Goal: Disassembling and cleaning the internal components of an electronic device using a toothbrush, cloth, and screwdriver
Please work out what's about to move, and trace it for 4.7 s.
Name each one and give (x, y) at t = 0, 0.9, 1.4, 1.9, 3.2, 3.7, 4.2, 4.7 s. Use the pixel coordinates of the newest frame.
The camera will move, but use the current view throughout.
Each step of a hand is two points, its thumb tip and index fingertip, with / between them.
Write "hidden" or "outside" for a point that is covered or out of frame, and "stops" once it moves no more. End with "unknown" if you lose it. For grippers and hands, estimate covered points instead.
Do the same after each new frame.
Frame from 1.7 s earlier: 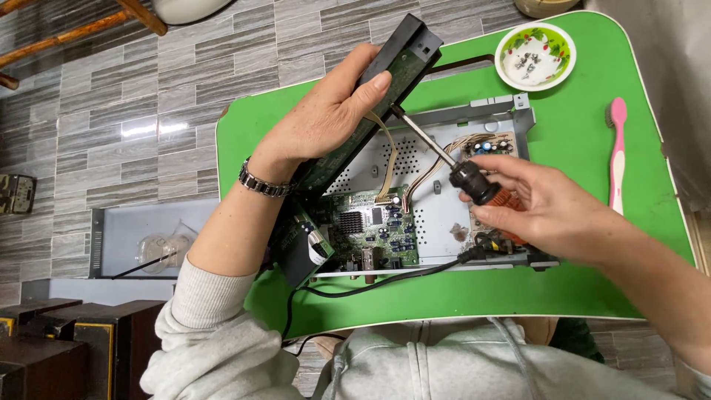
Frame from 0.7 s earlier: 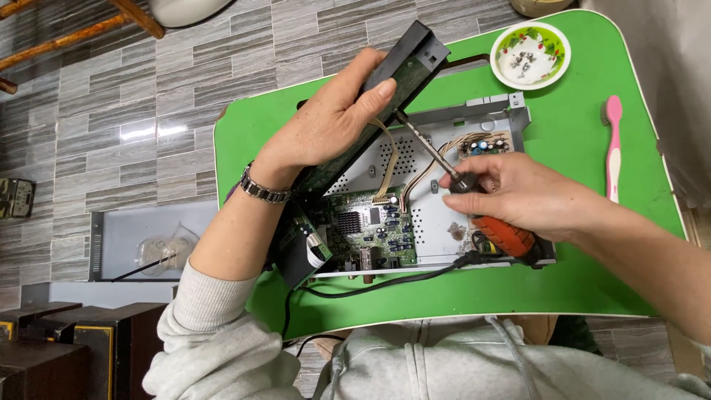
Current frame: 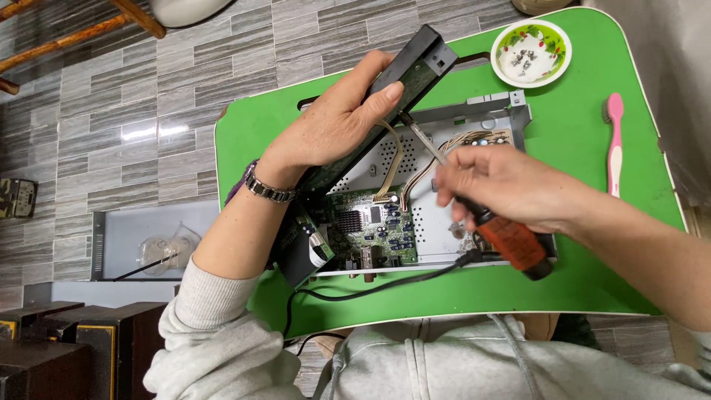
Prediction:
black front panel with circuit board: (362, 138) (359, 138) (383, 137) (361, 130) stops
orange and black screwdriver: (472, 200) (504, 195) (507, 306) (540, 286) (483, 183) (481, 187) (472, 192) (473, 195)
left hand: (400, 89)/(408, 75) (394, 82)/(385, 89) (416, 98)/(418, 89) (396, 76)/(376, 92) (401, 78)/(378, 97) (401, 80)/(378, 97) (397, 75)/(374, 95) (395, 81)/(375, 99)
right hand: (440, 169)/(433, 190) (470, 109)/(444, 163) (507, 263)/(473, 306) (528, 305)/(504, 256) (496, 215)/(477, 159) (495, 209)/(477, 160) (470, 206)/(455, 167) (473, 186)/(452, 175)

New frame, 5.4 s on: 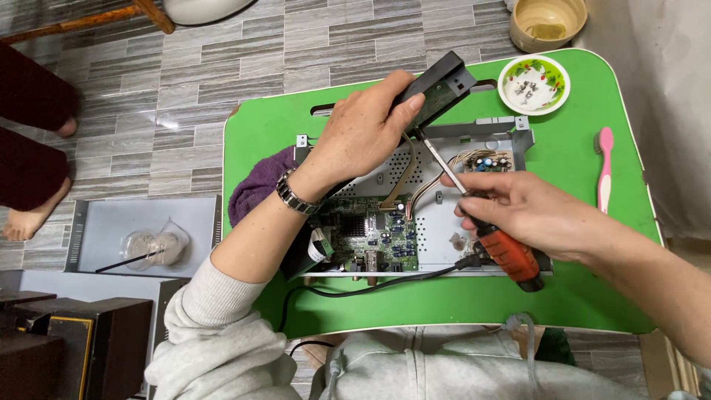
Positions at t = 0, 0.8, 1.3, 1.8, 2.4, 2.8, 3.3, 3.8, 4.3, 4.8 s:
orange and black screwdriver: (477, 211) (476, 209) (480, 206) (498, 195) (456, 227) (447, 232) stops
left hand: (418, 100)/(403, 107) (415, 105)/(408, 105) (420, 112)/(414, 111) (418, 109)/(413, 111) (410, 92)/(382, 110) (406, 95)/(407, 101) (405, 100)/(407, 108) (407, 100)/(410, 107) (410, 104)/(412, 111) (411, 103)/(399, 114)
right hand: (461, 202)/(444, 181) (449, 221)/(451, 194) (444, 217)/(469, 215) (460, 201)/(451, 196) (428, 231)/(412, 210) (418, 137)/(420, 128) (415, 132)/(418, 129) (420, 137)/(424, 132) (417, 139)/(420, 135) (417, 132)/(425, 136)

